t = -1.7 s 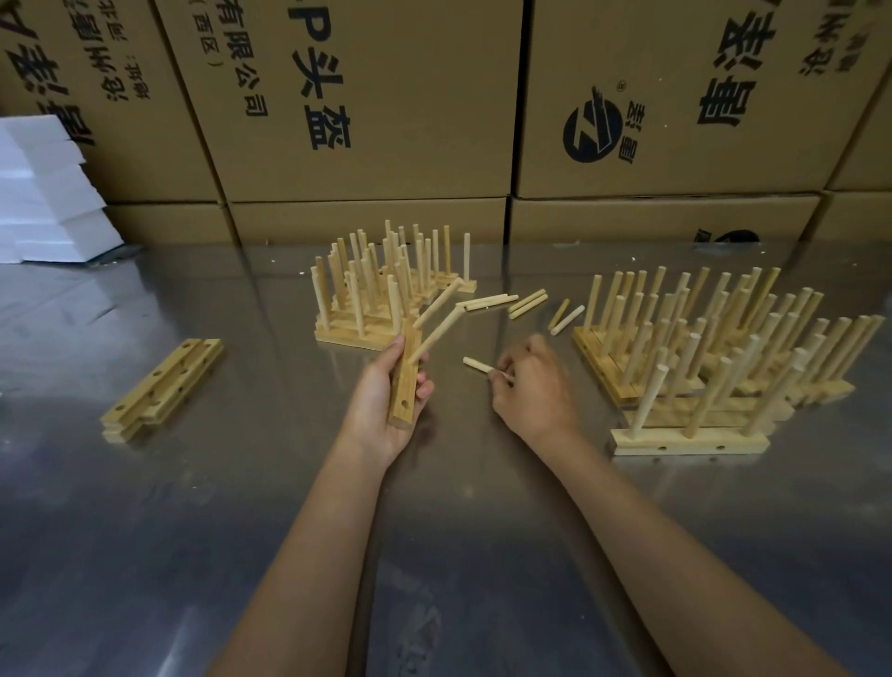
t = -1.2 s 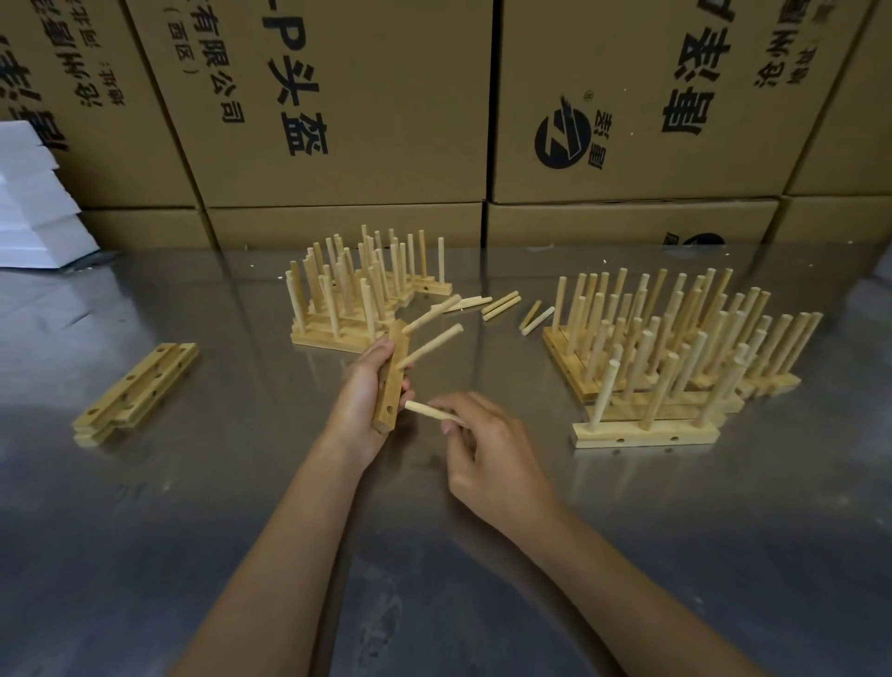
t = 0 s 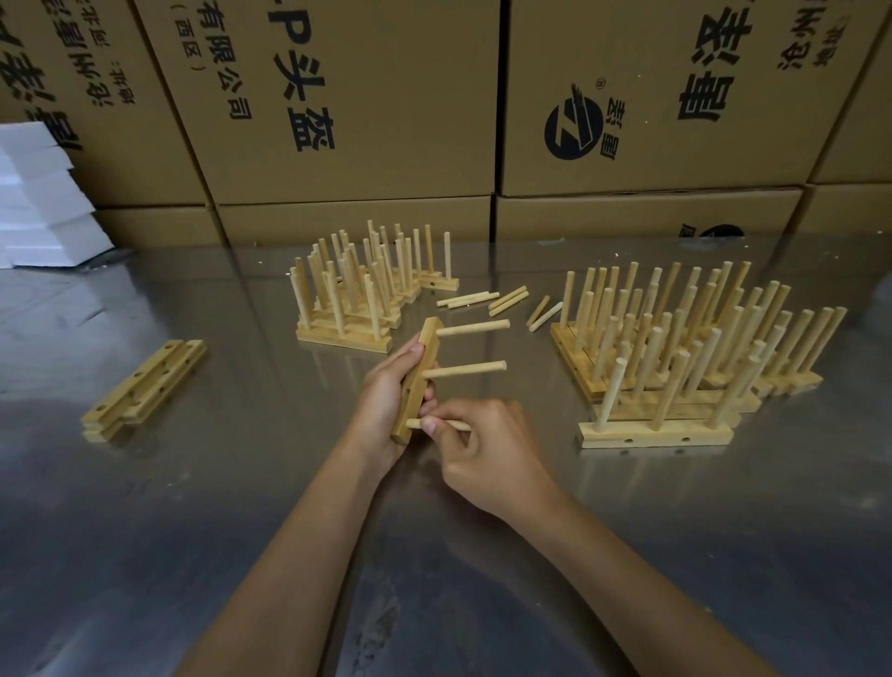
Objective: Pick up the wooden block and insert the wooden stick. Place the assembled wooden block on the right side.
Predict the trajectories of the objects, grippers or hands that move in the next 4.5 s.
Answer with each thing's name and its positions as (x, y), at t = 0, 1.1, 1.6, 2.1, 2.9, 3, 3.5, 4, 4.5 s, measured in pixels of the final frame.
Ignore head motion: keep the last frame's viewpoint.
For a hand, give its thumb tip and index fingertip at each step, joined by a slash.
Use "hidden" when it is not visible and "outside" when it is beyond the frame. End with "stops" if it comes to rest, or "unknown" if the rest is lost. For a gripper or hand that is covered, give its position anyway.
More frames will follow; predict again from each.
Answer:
wooden block with holes and pegs: (415, 380) (371, 373) (341, 364) (341, 347) stops
wooden block with holes: (134, 382) (134, 382) (134, 382) (134, 383) (405, 378) (421, 380) (408, 371) (416, 380) (416, 398)
wooden stick: (442, 424) (429, 355) (381, 331) (376, 320) stops
wooden stick: (510, 303) (510, 303) (510, 303) (510, 303) (510, 303) (510, 303) (506, 301) (473, 367) (481, 372)
left hand: (422, 348)/(433, 330) (346, 362)/(356, 345) (278, 387)/(272, 378) (184, 378)/(130, 359) (421, 370)/(419, 335) (435, 373)/(431, 338) (404, 337)/(426, 342) (431, 346)/(444, 342) (442, 369)/(456, 343)
right hand: (426, 419)/(416, 418) (443, 403)/(466, 367) (389, 363)/(396, 355) (370, 351)/(393, 343) (462, 358)/(470, 336) (480, 356)/(484, 339) (473, 312)/(494, 307) (485, 388)/(481, 370) (490, 379)/(477, 372)

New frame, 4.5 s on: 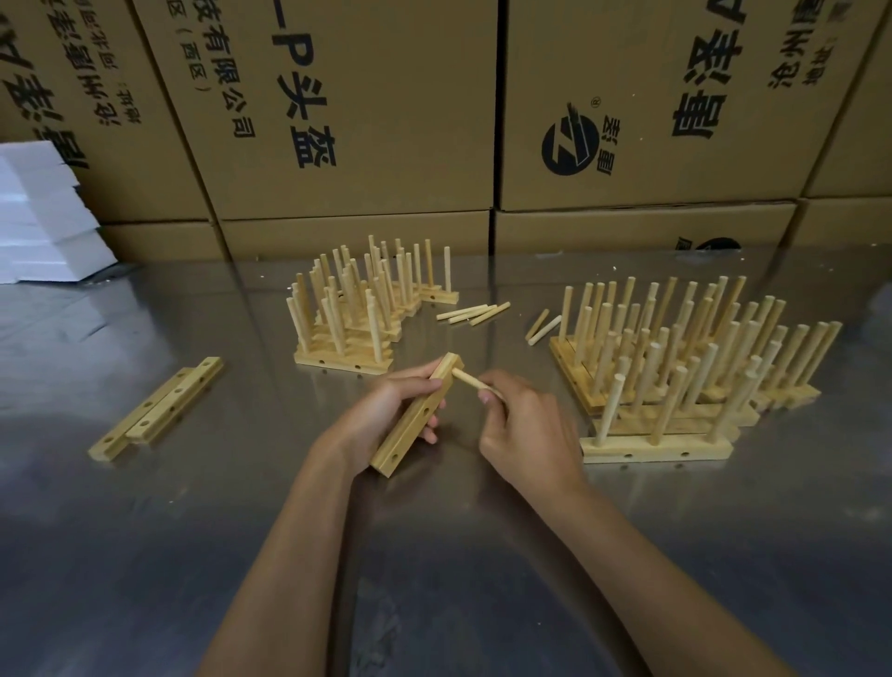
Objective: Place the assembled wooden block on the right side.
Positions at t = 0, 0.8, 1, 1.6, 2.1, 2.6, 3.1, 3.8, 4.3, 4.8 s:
wooden block with holes: (417, 415) (414, 413) (390, 395) (391, 392) (391, 392) (407, 392) (419, 398) (433, 404) (434, 390) (406, 380)
wooden stick: (481, 387) (489, 381) (435, 323) (442, 322) (436, 322) (457, 326) (481, 344) (499, 351) (499, 342) (426, 303)
wooden stick: (489, 314) (489, 314) (489, 314) (482, 314) (478, 365) (449, 399) (464, 400) (480, 405) (483, 389) (417, 340)
left hand: (442, 384)/(456, 358) (436, 381)/(452, 358) (406, 356)/(420, 345) (408, 358)/(424, 341) (405, 356)/(419, 344) (420, 355)/(436, 336) (435, 361)/(448, 341) (448, 367)/(462, 346) (448, 360)/(458, 352) (411, 357)/(421, 364)
right hand: (490, 394)/(477, 387) (480, 376)/(488, 349) (477, 390)/(500, 347) (477, 335)/(483, 320) (490, 378)/(484, 372) (471, 414)/(452, 407) (467, 402)/(445, 383) (472, 398)/(459, 399) (473, 384)/(476, 372) (492, 345)/(533, 317)

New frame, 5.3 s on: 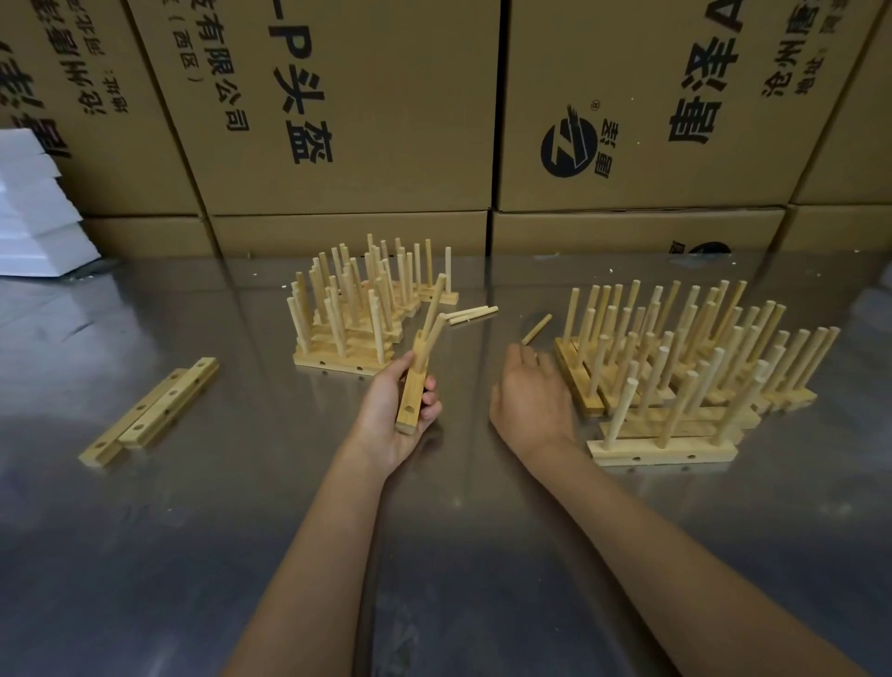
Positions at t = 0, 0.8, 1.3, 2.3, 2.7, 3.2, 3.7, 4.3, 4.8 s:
wooden block with holes: (414, 382) (428, 384) (429, 386) (433, 388) (444, 385) (441, 376) (407, 409) (337, 374) (340, 372)
wooden stick: (433, 306) (465, 313) (480, 326) (471, 318) (470, 306) (403, 310) (366, 354) (290, 331) (287, 330)
wooden stick: (431, 342) (463, 357) (475, 374) (467, 362) (464, 355) (442, 336) (417, 371) (333, 339) (333, 337)
pale wooden stick: (523, 357) (459, 427) (459, 428) (467, 409) (464, 402) (482, 368) (462, 389) (375, 346) (375, 340)
left hand: (416, 359)/(429, 365) (430, 354)/(444, 358) (435, 356)/(448, 343) (431, 359)/(452, 356) (445, 354)/(469, 366) (430, 355)/(442, 359) (393, 397)/(390, 419) (349, 399)/(358, 418) (342, 388)/(350, 388)
right hand: (502, 382)/(507, 362) (464, 429)/(447, 409) (453, 418)/(444, 417) (448, 412)/(453, 417) (441, 405)/(457, 418) (466, 408)/(478, 390) (453, 426)/(456, 425) (372, 380)/(378, 370) (392, 390)/(393, 374)

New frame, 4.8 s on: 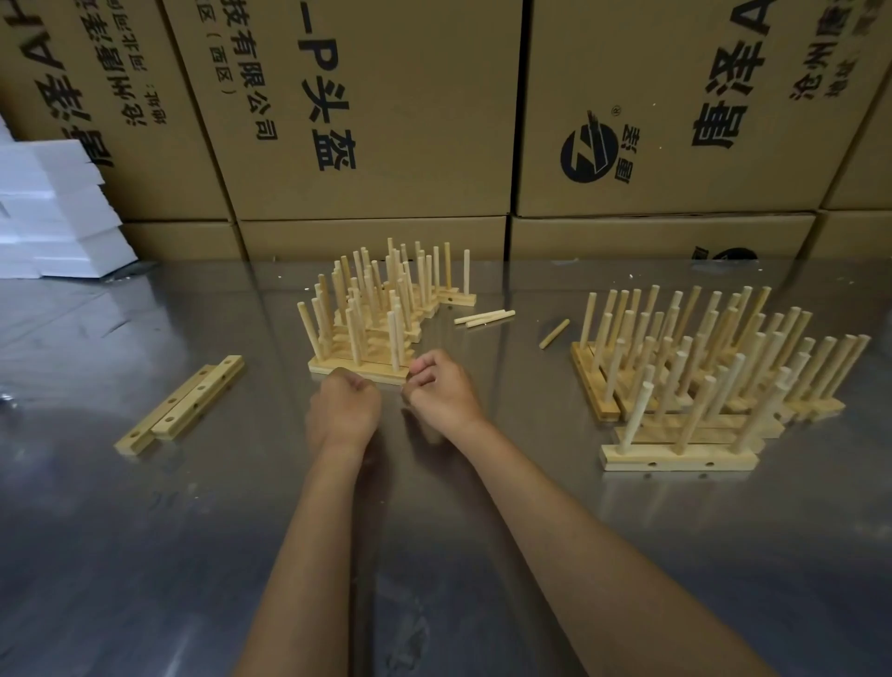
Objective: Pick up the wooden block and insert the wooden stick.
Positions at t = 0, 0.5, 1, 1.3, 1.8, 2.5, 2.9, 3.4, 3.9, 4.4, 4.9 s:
wooden block with holes: (198, 396) (198, 396) (198, 396) (205, 400) (267, 415) (444, 396) (434, 386) (433, 387) (450, 396) (445, 394) (453, 405)
wooden stick: (491, 320) (491, 320) (491, 320) (491, 320) (491, 320) (491, 320) (486, 320) (499, 354) (517, 399) (502, 366) (517, 379)
left hand: (360, 386)/(368, 387) (346, 382)/(350, 382) (284, 391)/(221, 382) (271, 395)/(211, 392) (293, 401)/(237, 404) (458, 379)/(459, 358) (437, 357)/(446, 352) (433, 357)/(439, 352) (466, 358)/(473, 346) (464, 365)/(471, 336) (473, 377)/(485, 348)
right hand: (408, 390)/(410, 374) (422, 433)/(414, 430) (440, 431)/(425, 431) (442, 430)/(426, 431) (444, 431)/(427, 433) (483, 366)/(496, 326) (495, 329)/(495, 319) (487, 342)/(485, 338) (520, 408)/(522, 407) (519, 382)/(501, 366) (517, 380)/(510, 382)

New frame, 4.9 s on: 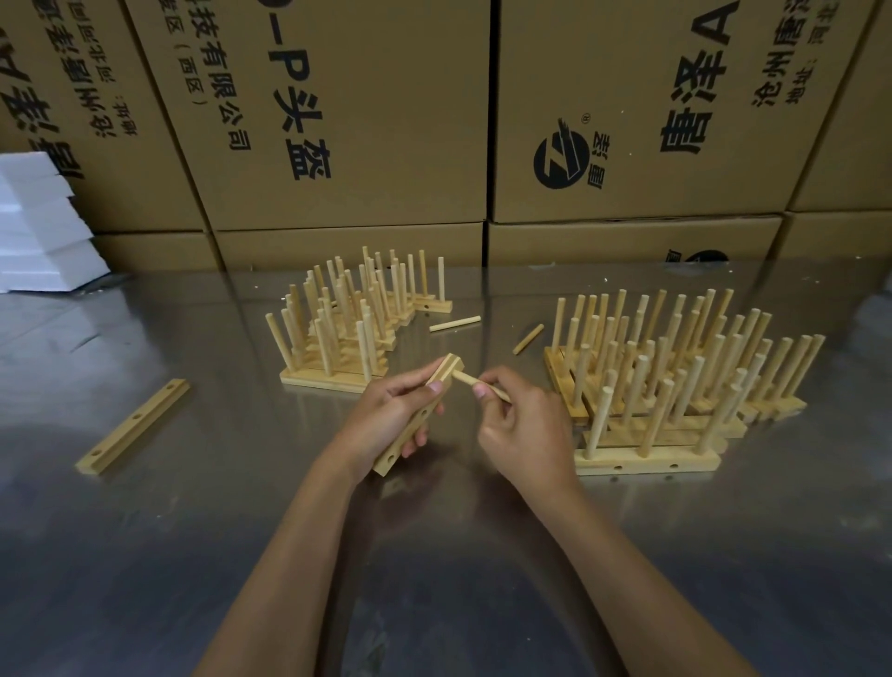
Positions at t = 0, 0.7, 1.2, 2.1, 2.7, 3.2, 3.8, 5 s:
wooden block with holes: (418, 415) (402, 400) (397, 398) (411, 402) (437, 413) (428, 404) (394, 389) (402, 392)
wooden stick: (484, 387) (431, 334) (433, 329) (461, 343) (501, 367) (489, 359) (424, 321) (448, 333)
pale wooden stick: (454, 322) (454, 322) (455, 329) (466, 406) (476, 410) (476, 401) (430, 357) (444, 373)
darker wooden stick: (528, 339) (528, 339) (528, 339) (528, 339) (528, 339) (528, 339) (525, 337) (423, 425)
left hand: (441, 385)/(453, 356) (404, 363)/(413, 353) (395, 364)/(415, 353) (418, 368)/(437, 366) (446, 380)/(461, 367) (435, 369)/(448, 356) (394, 367)/(411, 354) (406, 362)/(426, 351)
right hand: (484, 387)/(478, 390) (465, 384)/(481, 338) (465, 331)/(464, 326) (460, 411)/(448, 398) (475, 414)/(455, 402) (457, 395)/(471, 368) (487, 360)/(508, 346) (435, 436)/(408, 415)

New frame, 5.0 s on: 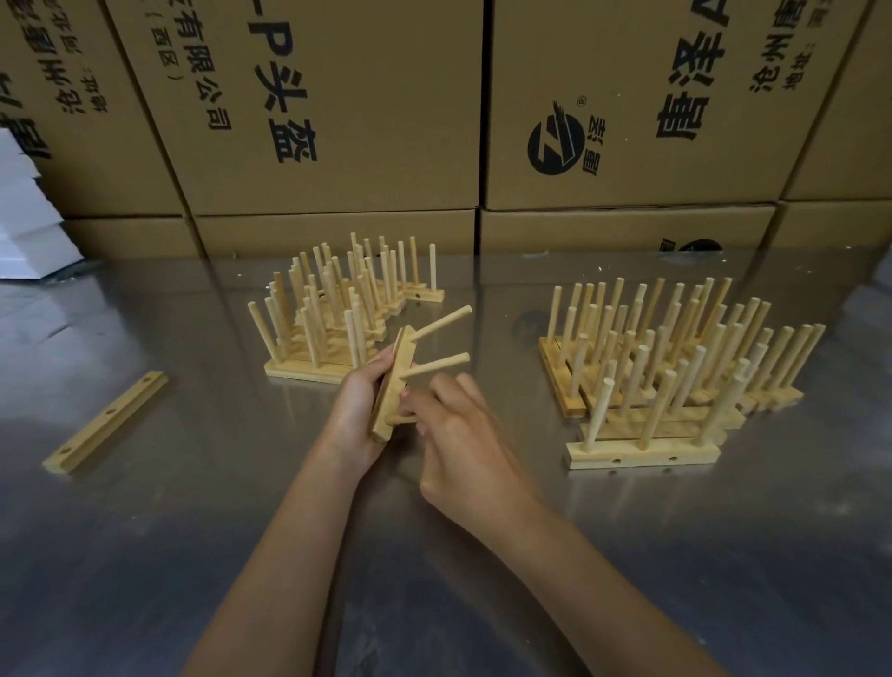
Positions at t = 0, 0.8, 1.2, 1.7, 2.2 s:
wooden block with holes: (393, 384) (401, 389) (408, 378) (416, 378) (445, 400)
wooden stick: (442, 322) (454, 334) (438, 303) (396, 314) (394, 354)
darker wooden stick: (415, 419) (423, 425) (453, 402) (480, 384) (494, 368)
left hand: (397, 352)/(418, 341) (401, 360)/(421, 342) (394, 352)/(405, 325) (390, 376)/(372, 340) (391, 392)/(367, 351)
right hand: (428, 430)/(399, 409) (420, 425)/(400, 418) (406, 409)/(421, 403) (445, 412)/(451, 404) (495, 417)/(516, 360)

